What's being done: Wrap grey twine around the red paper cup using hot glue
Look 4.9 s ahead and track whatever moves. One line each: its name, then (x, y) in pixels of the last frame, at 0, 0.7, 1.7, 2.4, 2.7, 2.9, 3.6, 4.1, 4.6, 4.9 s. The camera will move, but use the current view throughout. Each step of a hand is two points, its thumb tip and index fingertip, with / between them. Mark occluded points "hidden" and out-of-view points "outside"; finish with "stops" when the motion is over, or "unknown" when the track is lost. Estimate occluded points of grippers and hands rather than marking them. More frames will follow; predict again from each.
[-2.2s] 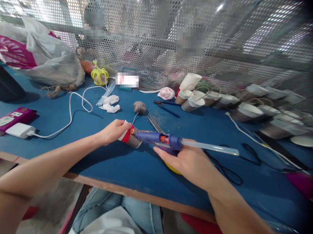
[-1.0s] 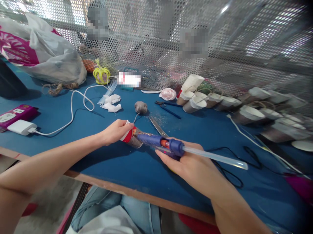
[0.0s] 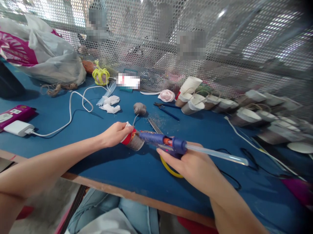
blue hot glue gun: (167, 142) (165, 148) (167, 145) (169, 143) (169, 137) (170, 137) (173, 140) (173, 142) (174, 140) (171, 144)
right hand: (166, 147)/(160, 152) (164, 149)/(160, 155) (165, 148)/(162, 153) (164, 146)/(162, 153) (162, 142)/(164, 150) (162, 144)/(172, 157) (165, 148)/(170, 157) (164, 149)/(177, 163) (165, 148)/(173, 158) (164, 151)/(171, 160)

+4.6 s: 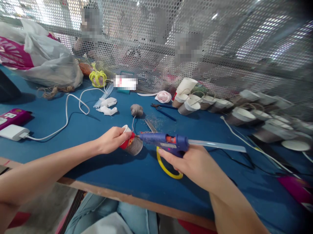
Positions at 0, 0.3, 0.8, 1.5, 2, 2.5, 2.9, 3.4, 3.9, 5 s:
blue hot glue gun: (168, 141) (166, 145) (160, 152) (166, 141) (164, 137) (176, 117) (169, 115) (177, 126) stops
left hand: (132, 132)/(129, 143) (132, 131)/(129, 142) (131, 130)/(131, 140) (132, 131)/(128, 142) (131, 132)/(127, 142) (130, 129)/(121, 139) (130, 130)/(120, 139) (132, 135)/(123, 145) (134, 131)/(127, 141) (131, 128)/(130, 136)
right hand: (160, 149)/(168, 158) (160, 152)/(166, 161) (156, 155)/(157, 163) (159, 148)/(168, 158) (156, 145)/(171, 158) (170, 120)/(169, 120) (160, 115)/(159, 119) (135, 123)/(134, 124) (143, 120)/(146, 119) (141, 121)/(142, 122)

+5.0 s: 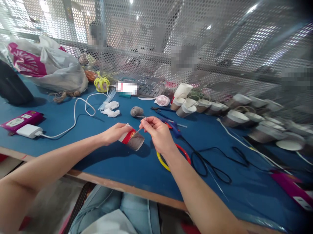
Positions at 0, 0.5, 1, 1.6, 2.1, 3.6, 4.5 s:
left hand: (134, 127)/(132, 134) (137, 129)/(132, 138) (136, 131)/(132, 139) (136, 131)/(129, 141) (136, 130)/(132, 139) (137, 142)/(137, 140) (136, 129)/(133, 134)
right hand: (142, 120)/(143, 122) (142, 121)/(143, 123) (141, 123)/(141, 125) (139, 125)/(139, 127) (138, 126)/(138, 128) (136, 127)/(137, 129) (128, 142)/(130, 126)

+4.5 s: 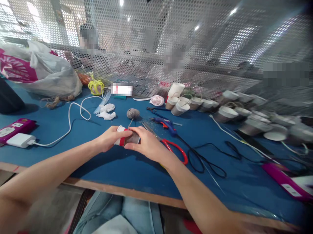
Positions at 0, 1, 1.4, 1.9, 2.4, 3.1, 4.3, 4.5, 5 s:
blue hot glue gun: (167, 124) (167, 118) (164, 126) (154, 139) (152, 142) (149, 150) (153, 143) (152, 146) (156, 137)
left hand: (132, 131)/(130, 136) (128, 130)/(127, 139) (126, 128)/(124, 137) (126, 128)/(121, 137) (127, 127)/(124, 137) (125, 128)/(122, 137) (125, 128)/(127, 138) (126, 128)/(126, 137) (126, 129)/(121, 138)
right hand: (125, 145)/(127, 128) (166, 122)/(169, 118) (156, 134)/(157, 138) (148, 145)/(148, 147) (148, 149)/(147, 151) (145, 151)/(149, 157) (147, 149)/(148, 152) (146, 150)/(147, 154) (148, 143)/(154, 152)

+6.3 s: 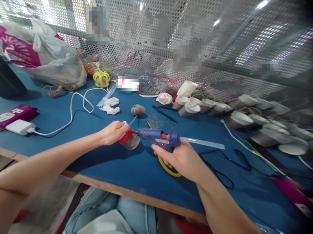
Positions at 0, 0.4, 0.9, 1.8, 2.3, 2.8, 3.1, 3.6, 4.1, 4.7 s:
red paper cup wrapped in twine: (129, 138) (130, 139) (129, 138) (128, 138) (129, 137) (129, 137) (130, 138) (131, 139) (134, 144) (134, 144)
blue hot glue gun: (162, 138) (162, 137) (162, 141) (158, 146) (161, 136) (160, 133) (181, 118) (174, 125) (180, 128) (180, 128)
ball of grey twine: (138, 110) (138, 110) (138, 110) (138, 110) (138, 110) (138, 110) (138, 110) (138, 110) (139, 110) (134, 104)
left hand: (130, 126)/(125, 136) (131, 126)/(124, 136) (130, 126)/(126, 137) (131, 125)/(129, 137) (131, 125)/(125, 135) (130, 124)/(123, 135) (131, 125)/(125, 136) (132, 128)/(124, 138) (136, 134)/(127, 142) (134, 132)/(131, 139)
right hand: (154, 145)/(162, 158) (154, 143)/(159, 153) (154, 148)/(161, 159) (151, 152)/(156, 159) (153, 143)/(160, 155) (152, 139)/(153, 145) (172, 123)/(174, 126) (172, 122)/(172, 123) (134, 120)/(133, 125) (150, 118)/(149, 124)

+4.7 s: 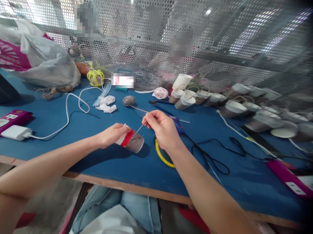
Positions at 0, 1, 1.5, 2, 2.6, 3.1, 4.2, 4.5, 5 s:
red paper cup wrapped in twine: (132, 140) (137, 142) (138, 142) (137, 142) (135, 142) (134, 133) (131, 133) stops
blue hot glue gun: (176, 123) (176, 123) (176, 123) (176, 123) (176, 123) (176, 123) (176, 123) (172, 118) (169, 118)
left hand: (131, 128)/(128, 136) (135, 135)/(126, 144) (134, 137)/(125, 146) (134, 135)/(126, 145) (134, 148)/(130, 147) (132, 143)/(126, 143) (131, 126)/(130, 132) (129, 126)/(126, 135) (128, 123)/(125, 133)
right hand: (145, 114)/(145, 119) (139, 119)/(141, 125) (137, 122)/(139, 129) (135, 125)/(138, 130) (135, 124)/(137, 130) (143, 119)/(138, 124) (175, 118)/(178, 120) (171, 121)/(173, 118) (160, 130)/(159, 134)

